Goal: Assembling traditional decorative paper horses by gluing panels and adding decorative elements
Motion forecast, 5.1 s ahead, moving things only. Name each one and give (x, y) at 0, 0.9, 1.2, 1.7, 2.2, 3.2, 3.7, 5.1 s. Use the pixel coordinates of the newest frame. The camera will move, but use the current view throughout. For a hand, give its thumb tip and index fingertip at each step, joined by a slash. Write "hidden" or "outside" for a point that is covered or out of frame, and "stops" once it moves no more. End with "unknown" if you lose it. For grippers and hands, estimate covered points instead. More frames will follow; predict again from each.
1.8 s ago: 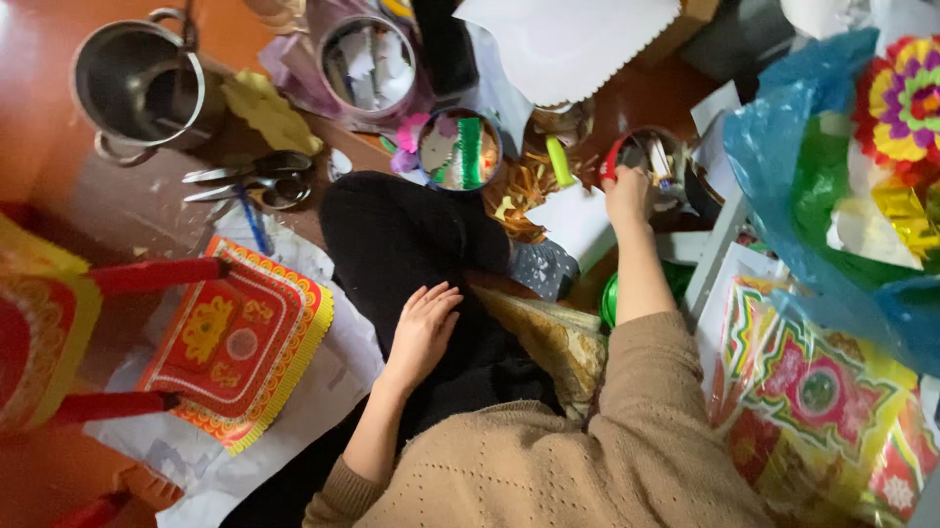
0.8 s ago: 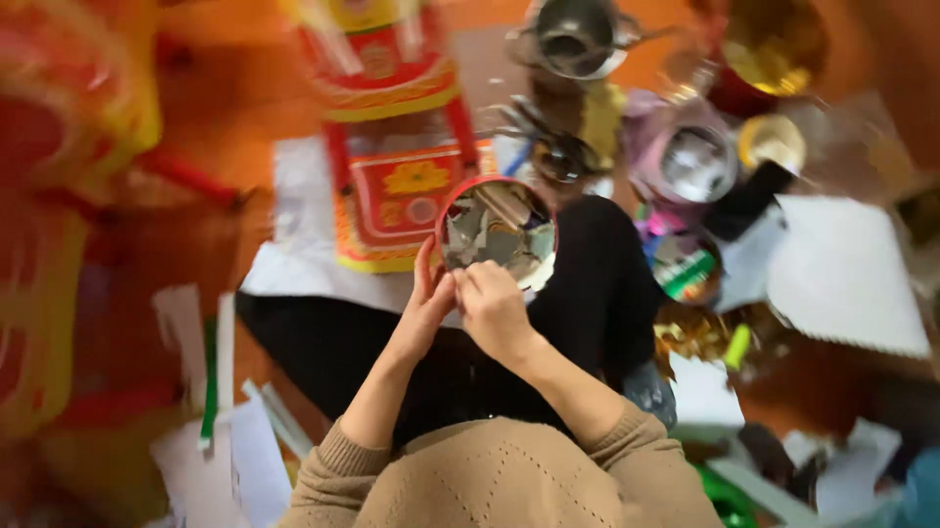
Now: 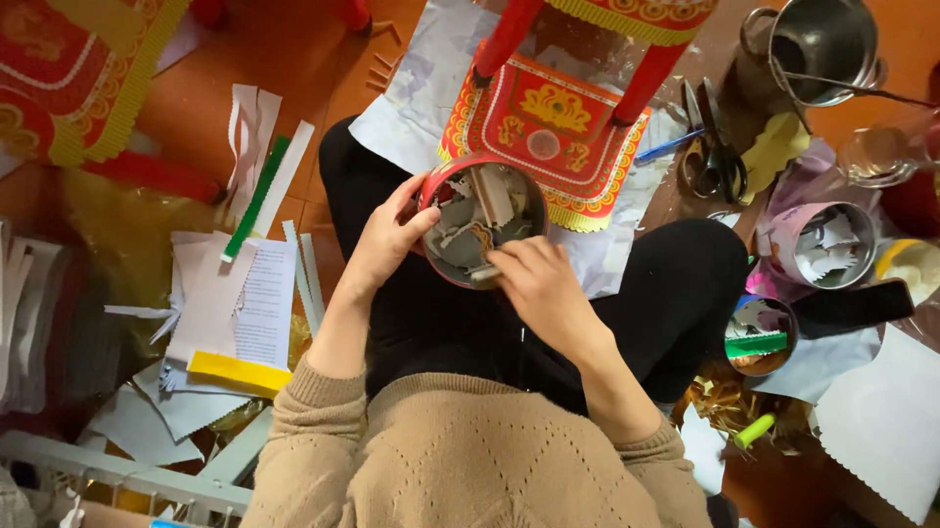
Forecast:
round red tin of paper cutouts: (482, 220) (491, 244) (494, 230) (496, 222) (493, 230) (503, 240) stops
left hand: (447, 211)/(436, 170) (470, 233)/(453, 193) (463, 217)/(447, 177) (464, 222)/(442, 174) (465, 230)/(445, 181) (477, 234)/(459, 193) (482, 238)/(461, 194) (487, 238)/(465, 193)
right hand: (499, 278)/(490, 257) (481, 250)/(483, 226) (497, 243)/(495, 244) (492, 252)/(489, 244) (462, 276)/(476, 262) (497, 244)/(499, 240) (486, 253)/(493, 255) (495, 243)/(495, 237)

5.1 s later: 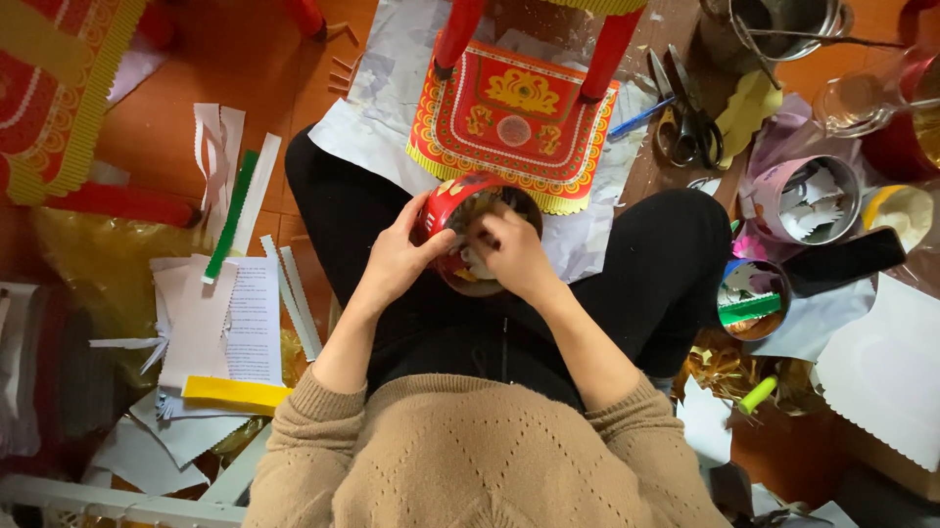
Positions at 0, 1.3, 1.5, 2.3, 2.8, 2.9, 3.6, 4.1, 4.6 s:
round red tin of paper cutouts: (480, 233) (475, 235) (475, 234) (467, 224) (466, 224) (466, 224) (483, 236) (474, 228) (628, 239)
paper eye cutout: hidden hidden hidden hidden hidden (488, 228) (501, 224) (511, 222) hidden
left hand: (457, 232)/(432, 190) (460, 236)/(431, 193) (463, 234)/(431, 192) (447, 219)/(417, 188) (445, 220)/(415, 189) (444, 221)/(414, 190) (464, 231)/(437, 196) (443, 214)/(428, 189) (607, 220)/(609, 181)
right hand: (470, 237)/(468, 230) (482, 237)/(480, 224) (482, 243)/(480, 239) (493, 233)/(490, 229) (488, 230)/(490, 227) (491, 227)/(493, 222) (462, 239)/(466, 245) (514, 223)/(519, 212) (684, 288)/(677, 289)

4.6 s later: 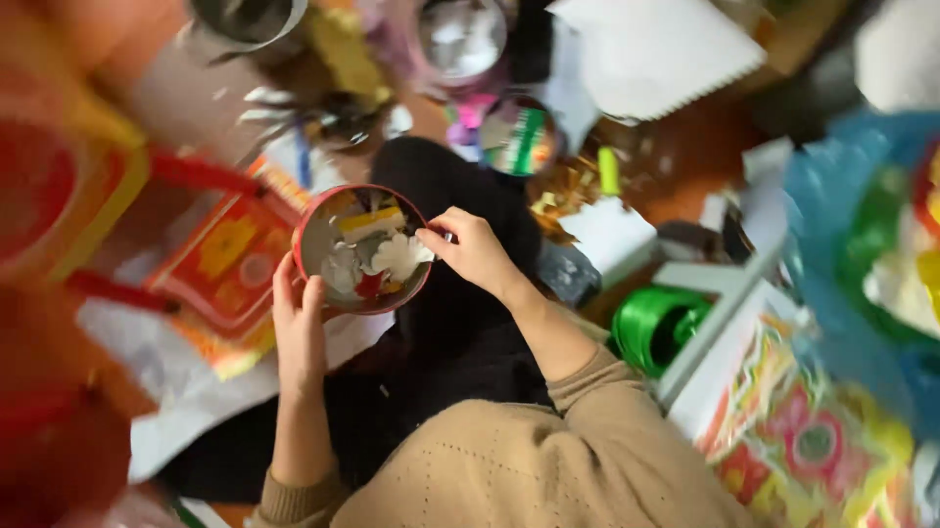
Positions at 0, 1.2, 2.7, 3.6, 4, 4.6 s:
round red tin of paper cutouts: (363, 249) (691, 163) (691, 163) (691, 163) hidden hidden
paper eye cutout: hidden (622, 179) (333, 250) (279, 238) (135, 321) outside
left hand: (317, 276)/(292, 250) (489, 298)/(488, 264) (321, 246)/(316, 242) (260, 243)/(249, 241) (147, 317)/(93, 300) outside
right hand: (420, 233)/(424, 233) (629, 170)/(630, 161) (464, 166)/(458, 152) (342, 248)/(326, 228) (155, 303)/(137, 309) outside

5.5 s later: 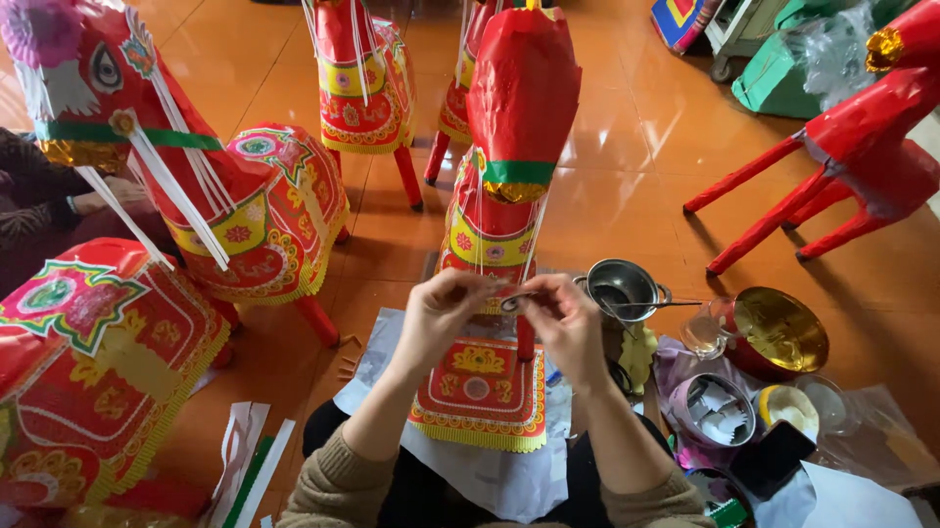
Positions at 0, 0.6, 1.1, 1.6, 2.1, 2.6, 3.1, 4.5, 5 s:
paper eye cutout: (489, 298) (477, 115) (483, 104) (484, 102) (485, 97) (481, 106) hidden hidden hidden
paper eye cutout: (513, 304) (569, 115) (566, 112) (566, 110) (562, 111) (565, 109) hidden hidden hidden
left hand: (494, 295)/(495, 286) (476, 117)/(470, 116) (489, 102)/(473, 92) (469, 120)/(474, 101) (468, 137)/(487, 96) (459, 124)/(486, 88) (434, 339)/(438, 329) unknown
right hand: (524, 302)/(523, 291) (574, 108)/(590, 79) (568, 103)/(587, 86) (580, 112)/(581, 103) (568, 116)/(573, 99) (573, 134)/(562, 112) (640, 413)/(644, 405) (686, 485)/(686, 481) (688, 486)/(694, 487)

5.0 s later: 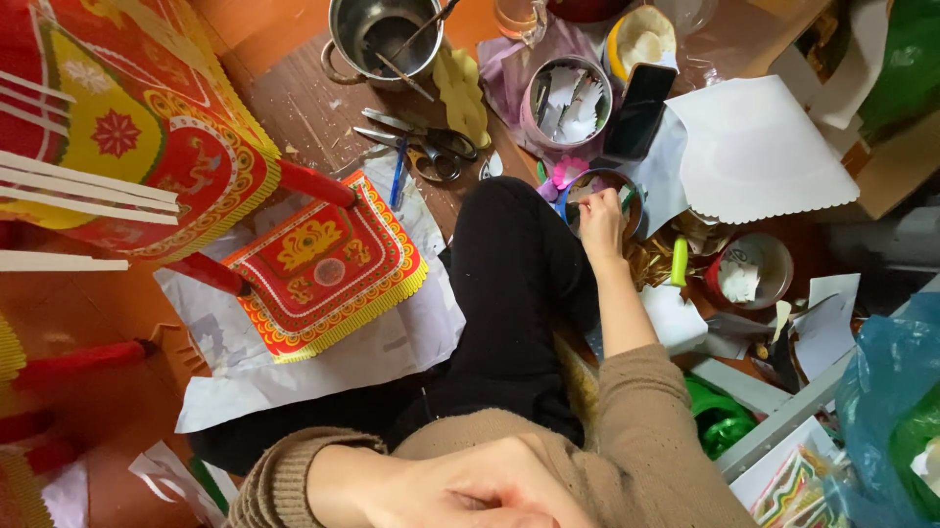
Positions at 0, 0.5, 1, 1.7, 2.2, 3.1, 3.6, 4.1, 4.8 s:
white jagged paper face cutout: hidden (603, 184) (589, 186) outside hidden hidden hidden hidden hidden
right hand: (580, 206)/(585, 204) (602, 195)/(606, 196) (613, 187)/(624, 171) (36, 293)/(11, 272) unknown

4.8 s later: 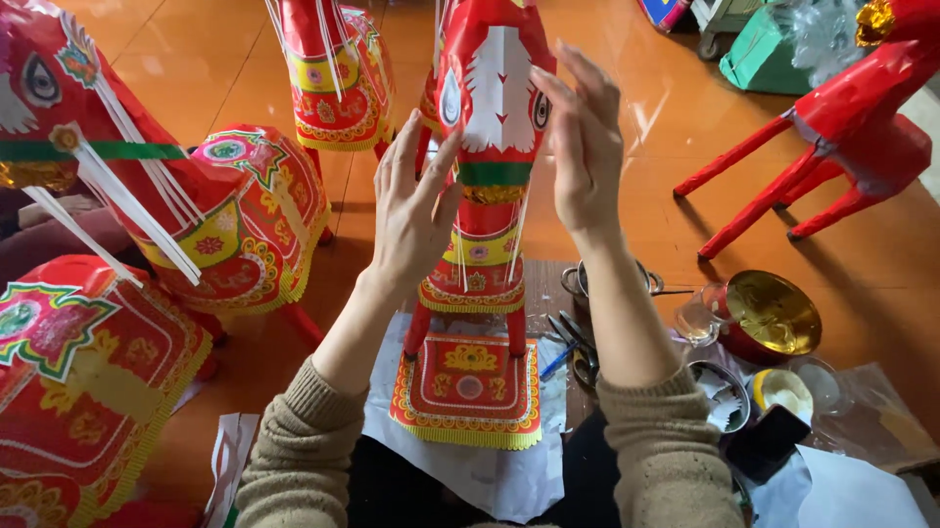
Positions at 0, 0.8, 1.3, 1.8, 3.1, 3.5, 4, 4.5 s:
blue pen: (555, 362) (555, 362) (560, 360) (567, 357) (716, 162) (671, 143) (495, 124) (385, 126)
red paper horse with green noseband: (477, 242) (477, 242) (477, 242) (481, 240) (487, 286) (488, 282) stops
left hand: (453, 180)/(458, 137) (437, 227)/(420, 186) (439, 207)/(405, 164) (492, 165)/(449, 123) (505, 369)/(447, 253) (502, 354)/(445, 248) (507, 348)/(445, 243) (505, 344)/(446, 237)
right hand: (554, 117)/(529, 75) (589, 366)/(589, 369) (543, 367)/(542, 366) (560, 354)/(561, 351) (738, 145)/(746, 145) (659, 135)/(670, 132) (462, 156)/(485, 151) (380, 157)/(394, 139)

